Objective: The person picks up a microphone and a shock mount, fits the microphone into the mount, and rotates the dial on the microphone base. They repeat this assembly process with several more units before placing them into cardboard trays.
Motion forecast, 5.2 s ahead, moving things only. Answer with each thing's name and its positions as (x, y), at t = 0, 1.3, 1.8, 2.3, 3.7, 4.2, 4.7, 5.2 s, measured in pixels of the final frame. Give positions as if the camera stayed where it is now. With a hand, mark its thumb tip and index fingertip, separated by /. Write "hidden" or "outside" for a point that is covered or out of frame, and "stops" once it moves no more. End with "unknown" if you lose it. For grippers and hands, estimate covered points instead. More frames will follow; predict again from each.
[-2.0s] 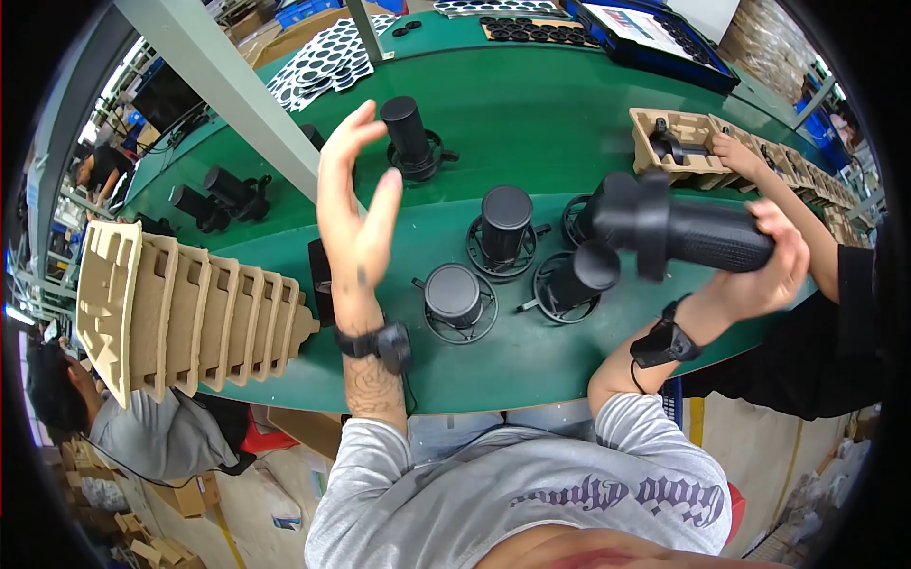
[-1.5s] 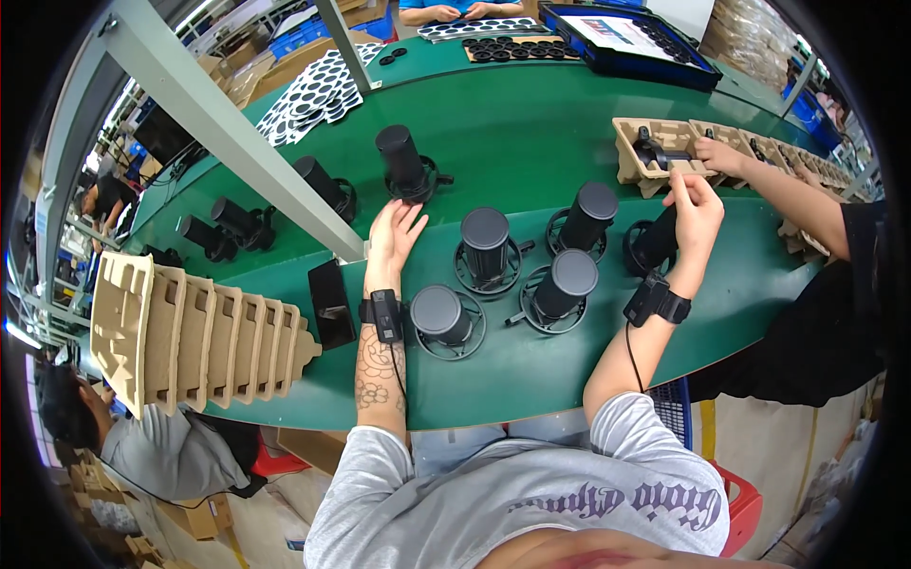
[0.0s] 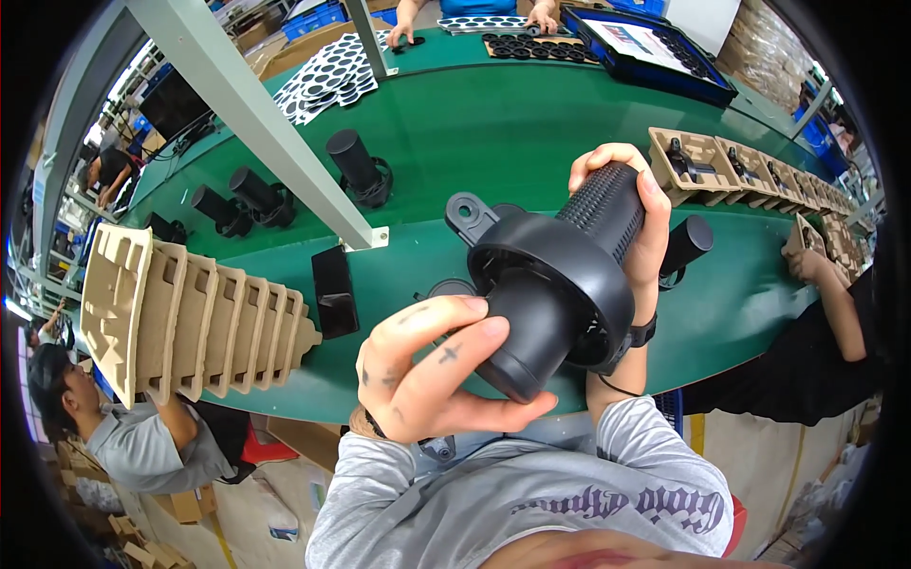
black microphone with shock mount: (558, 282) (580, 289) (556, 303) (645, 255) hidden (783, 246) stops
molded cardboard tray with microphone: hidden (714, 162) (714, 162) (714, 162) (714, 162) (714, 162) (653, 136) (633, 119)
molded cardboard tray with microphone: hidden (749, 169) (749, 169) (749, 169) (764, 169) (761, 175) (727, 148) (715, 144)
left hand: (546, 376)/(501, 321) (549, 400)/(559, 411) (527, 424)/(531, 424) (478, 317)/(481, 319) (238, 134)/(208, 137) (235, 133)/(211, 146) (242, 128)/(224, 147) (502, 107)/(494, 71)
right hand: (648, 172)/(591, 161) (647, 186)/(593, 171) (640, 219)/(603, 199) (769, 242)/(750, 226) (738, 157)/(745, 155) (737, 173)/(742, 171) (695, 140)/(702, 138) (672, 128)/(682, 128)

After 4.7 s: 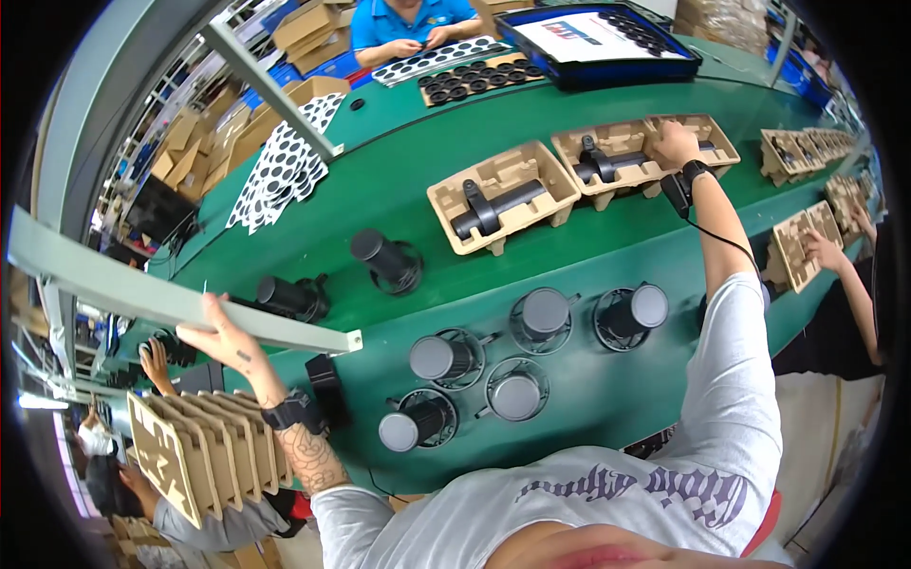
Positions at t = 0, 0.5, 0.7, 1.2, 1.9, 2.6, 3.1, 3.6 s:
molded cardboard tray with microphone: (503, 196) (503, 196) (440, 181) (469, 161) (333, 202) (268, 236) (225, 271) (188, 304)
molded cardboard tray with microphone: (604, 158) (580, 143) (576, 138) (578, 140) (421, 156) (368, 176) (271, 230) hidden
molded cardboard tray with microphone: (693, 144) (679, 142) (675, 136) (667, 125) (518, 114) (467, 132) (346, 183) (380, 165)
left hand: (205, 295)/(198, 305) (374, 268)/(358, 234) (510, 205)/(502, 174) (499, 178)/(520, 168) (288, 150)/(262, 100) (153, 258)/(119, 276) (160, 258)/(119, 279) (175, 247)/(125, 276)
right hand: (657, 142)/(665, 136) (630, 134)/(641, 130) (624, 131)/(638, 127) (624, 125)/(634, 122) (465, 125)/(470, 115) (517, 117)/(522, 123) (396, 164)/(398, 159) (398, 146)/(405, 147)

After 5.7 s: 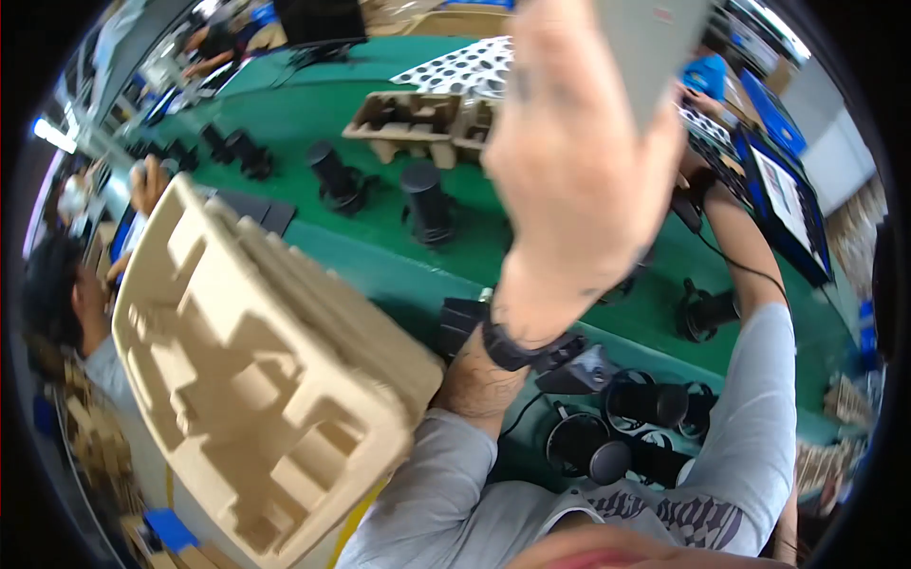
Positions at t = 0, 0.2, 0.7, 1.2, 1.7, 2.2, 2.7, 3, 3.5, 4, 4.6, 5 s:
black microphone with shock mount: (707, 310) (707, 310) (707, 310) (707, 310) (707, 310) (707, 310) (726, 320) (727, 323) (713, 341) hidden hidden hidden
black microphone with shock mount: (610, 258) (610, 258) (610, 258) (610, 258) (610, 258) (610, 258) (610, 258) (610, 258) (702, 306) hidden (759, 560) (764, 538)
molded cardboard tray with microphone: (406, 124) (406, 124) (378, 125) (359, 127) (290, 105) (300, 134) (300, 134) (300, 134) (300, 134) (300, 134) hidden hidden
molded cardboard tray with microphone: (480, 128) (529, 140) (561, 150) (440, 138) (371, 98) (407, 141) (439, 183) (439, 183) (439, 183) (439, 183) hidden hidden
molded cardboard tray with microphone: hidden (618, 173) (622, 181) (552, 158) (424, 133) (453, 116) stops
left hand: (650, 78)/outside (634, 84)/outside (614, 77)/outside (633, 91)/outside (667, 102)/outside (587, 54)/outside (574, 46)/outside (571, 53)/outside (574, 107)/(474, 11) outside/(769, 526) outside/(743, 550) outside
right hand: (649, 94)/(636, 76) (663, 190)/(668, 184) (675, 210)/(677, 200) (622, 200)/(618, 198) (607, 128)/(564, 100) (571, 121)/(558, 117) (727, 304)/(739, 271) (720, 287)/(724, 267) (703, 282)/(699, 248) (764, 536)/(806, 494) (741, 533)/(776, 485) (754, 515)/(773, 460)

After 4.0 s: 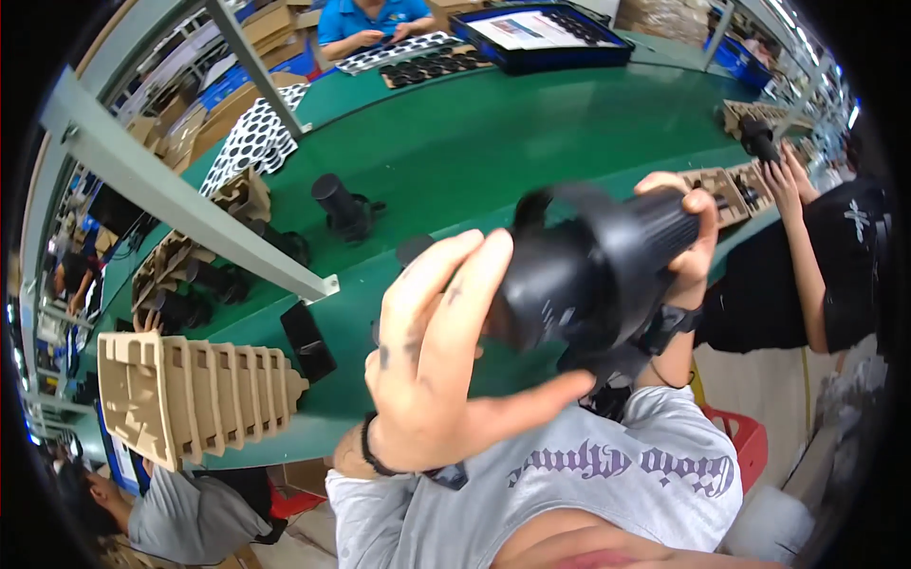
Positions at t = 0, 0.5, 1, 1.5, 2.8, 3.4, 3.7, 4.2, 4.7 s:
black microphone with shock mount: hidden hidden hidden hidden (643, 244) (605, 305) (606, 299) (604, 307) (612, 309)
black microphone with shock mount: (598, 263) (601, 319) (598, 310) (612, 327) (607, 185) stops
left hand: (549, 356)/(491, 247) (598, 374)/(584, 301) (590, 372)/(625, 369) (604, 387)/(613, 385) (506, 375)/(529, 371) (606, 324)/(613, 270) (598, 325)/(628, 306) (609, 358)/(626, 346) (602, 366)/(623, 355)
right hand: (676, 271)/(685, 193) (663, 292)/(656, 222) (663, 266)/(630, 207) (653, 257)/(607, 208) (637, 190)/(640, 149) (652, 219)/(647, 206) (641, 216)/(635, 205) (629, 212)/(612, 203) (620, 214)/(597, 207)

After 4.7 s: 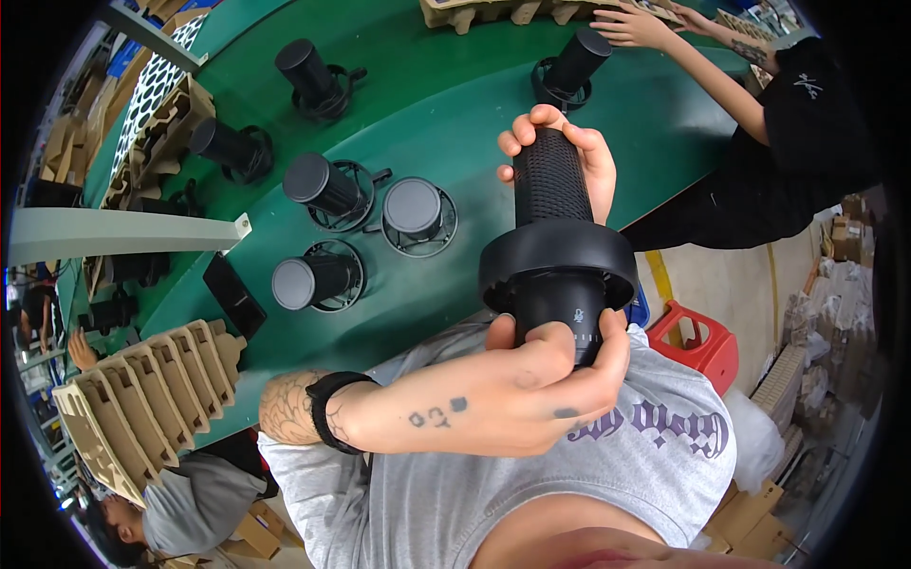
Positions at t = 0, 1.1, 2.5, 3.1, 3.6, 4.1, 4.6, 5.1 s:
black microphone with shock mount: (557, 250) (489, 115) (378, 68) stops
molded cardboard tray with microphone: hidden hidden (92, 232) (92, 232) (92, 232) (92, 232) (86, 275) (94, 240)
molded cardboard tray with microphone: hidden (126, 183) (126, 183) (126, 183) (126, 183) (126, 183) (108, 240) (122, 184)
molded cardboard tray with microphone: (470, 11) (470, 11) (470, 11) (470, 11) (470, 11) (470, 11) (187, 33) outside
molded cardboard tray with microphone: hidden outside outside outside outside outside (255, 57) (327, 3)
left hand: (522, 354)/(551, 345) (259, 362)/(260, 357) (312, 362)/(300, 352) (304, 361)/(294, 351) (297, 364)/(288, 358) (319, 366)/(309, 354) (435, 311)/(424, 296) (567, 195)/(556, 177)
right hand: (574, 127)/(536, 116) (508, 88)/(505, 82) outside outside outside outside outside outside

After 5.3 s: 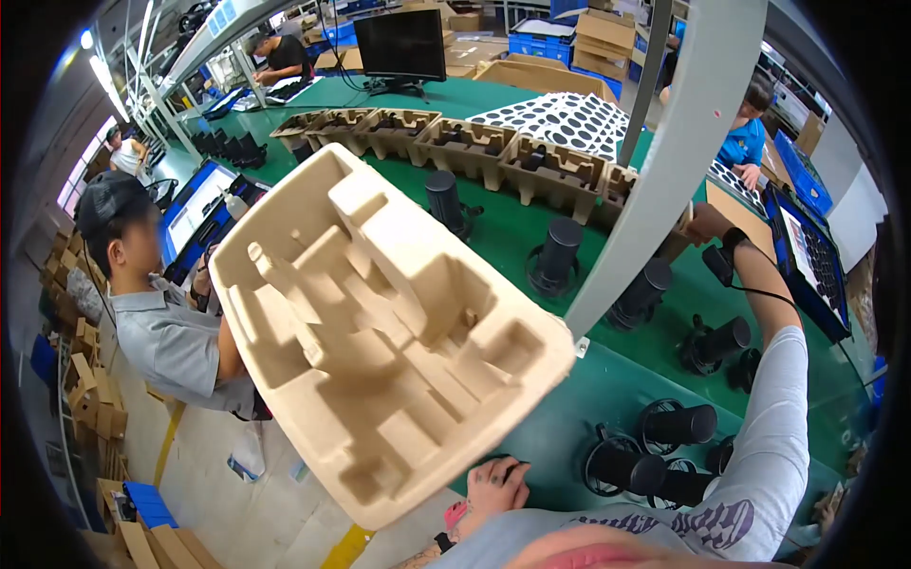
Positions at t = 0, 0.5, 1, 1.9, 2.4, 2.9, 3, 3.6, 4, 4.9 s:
black microphone with shock mount: (323, 299) (323, 299) (323, 299) (578, 497) (673, 500) (720, 495) (720, 488) (718, 499) (718, 499) hidden
black microphone with shock mount: (623, 467) (623, 467) (623, 467) (623, 467) (622, 397) (612, 355) stops
black microphone with shock mount: (529, 270) (529, 270) (529, 270) (529, 270) (529, 270) (529, 270) (757, 336) (752, 356) (780, 442) hidden
black microphone with shock mount: (715, 346) (715, 346) (715, 346) (715, 346) (715, 346) (715, 346) (715, 346) (753, 320) hidden (711, 532)
molded cardboard tray with microphone: (296, 131) (327, 133) hidden hidden hidden hidden hidden hidden hidden hidden
molded cardboard tray with microphone: (339, 128) (359, 132) hidden hidden hidden hidden hidden hidden hidden hidden
molded cardboard tray with microphone: (397, 134) (381, 132) (318, 104) hidden hidden hidden hidden hidden hidden hidden
molded cardboard tray with microphone: (465, 149) (442, 142) (369, 109) hidden hidden hidden hidden hidden hidden hidden
molded cardboard tray with microphone: (552, 172) (516, 160) (430, 117) hidden hidden hidden hidden hidden hidden hidden
molded cardboard tray with microphone: (626, 199) (634, 198) (528, 132) (594, 154) stops
left hand: (520, 482)/(528, 464) (613, 499)/(621, 481) (507, 465)/(515, 449) (548, 518)/(552, 486) (647, 527)/(690, 485) (693, 513)/(738, 470) (693, 513)/(740, 466) unknown
right hand: (687, 228)/(690, 232) (648, 210)/(648, 205) (617, 151)/(619, 138) (606, 529)/(612, 498) (649, 516)/(694, 471) (798, 332)/(814, 307) (778, 324)/(790, 307) (771, 327)/(769, 290) unknown

